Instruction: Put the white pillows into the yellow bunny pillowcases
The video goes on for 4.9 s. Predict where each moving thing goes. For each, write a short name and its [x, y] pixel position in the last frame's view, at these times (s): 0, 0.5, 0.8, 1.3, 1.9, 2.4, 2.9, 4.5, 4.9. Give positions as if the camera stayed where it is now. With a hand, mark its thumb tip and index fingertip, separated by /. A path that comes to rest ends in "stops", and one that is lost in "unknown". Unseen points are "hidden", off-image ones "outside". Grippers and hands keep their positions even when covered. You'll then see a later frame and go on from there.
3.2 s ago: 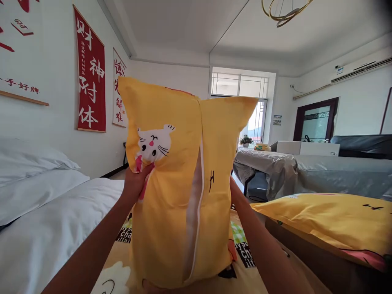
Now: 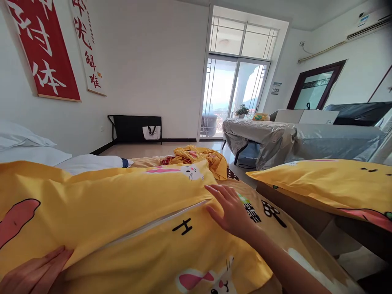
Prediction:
white pillow in yellow bunny pillowcase: [132, 229] [122, 225] [131, 218] [154, 205] [162, 209] [164, 209] [162, 210] [149, 228] [134, 219]
right hand: [210, 205]/[205, 189] [206, 203]/[203, 206] [204, 214]/[207, 213] [204, 220]/[205, 223] [225, 167]/[221, 167] [239, 165]/[231, 163] [222, 169]/[222, 172] [194, 195]/[193, 192] [198, 178]/[198, 178]

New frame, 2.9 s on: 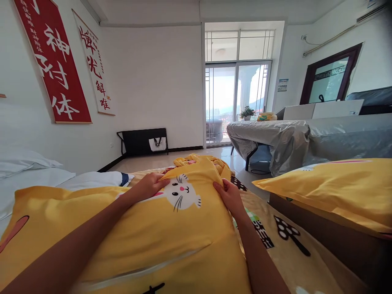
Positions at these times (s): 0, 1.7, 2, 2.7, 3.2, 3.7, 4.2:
white pillow in yellow bunny pillowcase: [138, 237] [130, 257] [107, 248] [125, 262] [118, 263] [123, 265] [121, 266]
right hand: [212, 182]/[214, 185] [186, 214]/[184, 210] [186, 195]/[185, 195] [195, 214]/[184, 211] [202, 210]/[192, 202] [199, 212]/[191, 203] [201, 207]/[192, 202]

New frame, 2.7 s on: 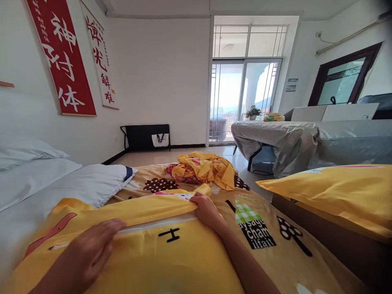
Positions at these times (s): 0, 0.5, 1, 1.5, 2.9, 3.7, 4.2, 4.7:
white pillow in yellow bunny pillowcase: [132, 249] [126, 250] [130, 252] [128, 253] stops
left hand: [123, 246]/[145, 231] [195, 228]/[200, 215] [196, 224]/[200, 214] [201, 219]/[203, 215] [202, 221]/[208, 208] [206, 204]/[207, 198] [201, 205]/[205, 197] [202, 205]/[207, 202]
right hand: [200, 209]/[189, 206] [206, 205]/[196, 197] [204, 207]/[195, 198] [205, 203]/[196, 198] [206, 205]/[198, 196] [209, 202]/[203, 197] [207, 203]/[201, 197] [206, 201]/[200, 198]

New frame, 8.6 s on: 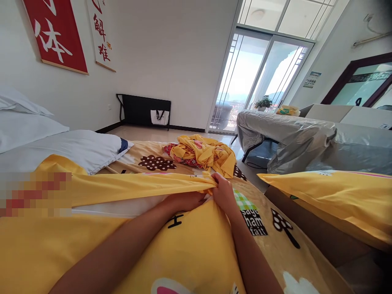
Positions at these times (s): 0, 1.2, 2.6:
left hand: [211, 202]/[214, 200] [211, 191]/[215, 182] [205, 195]/[210, 185]

